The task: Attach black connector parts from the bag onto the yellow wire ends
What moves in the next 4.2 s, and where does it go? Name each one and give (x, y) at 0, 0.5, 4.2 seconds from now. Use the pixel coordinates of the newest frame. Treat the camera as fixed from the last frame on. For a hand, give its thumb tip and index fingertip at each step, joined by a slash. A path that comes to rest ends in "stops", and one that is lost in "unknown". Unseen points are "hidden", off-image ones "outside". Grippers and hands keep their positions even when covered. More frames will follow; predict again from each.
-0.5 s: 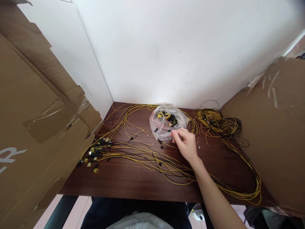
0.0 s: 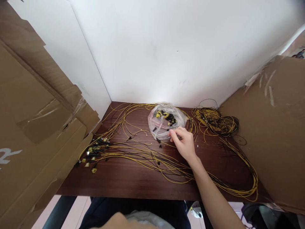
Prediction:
right hand: (171, 131)/(170, 139) (195, 136)/(168, 139) (215, 228)/outside

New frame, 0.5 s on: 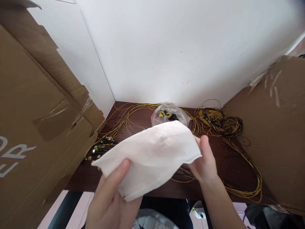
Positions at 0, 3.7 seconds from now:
right hand: (199, 136)/(172, 138) (220, 220)/(215, 220)

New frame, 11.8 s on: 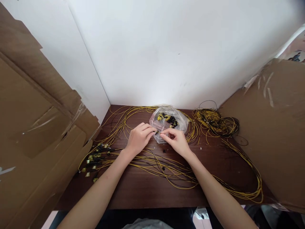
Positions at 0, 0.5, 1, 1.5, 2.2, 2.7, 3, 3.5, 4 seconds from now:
right hand: (161, 135)/(160, 136) (167, 131)/(164, 131) (162, 135)/(159, 133) stops

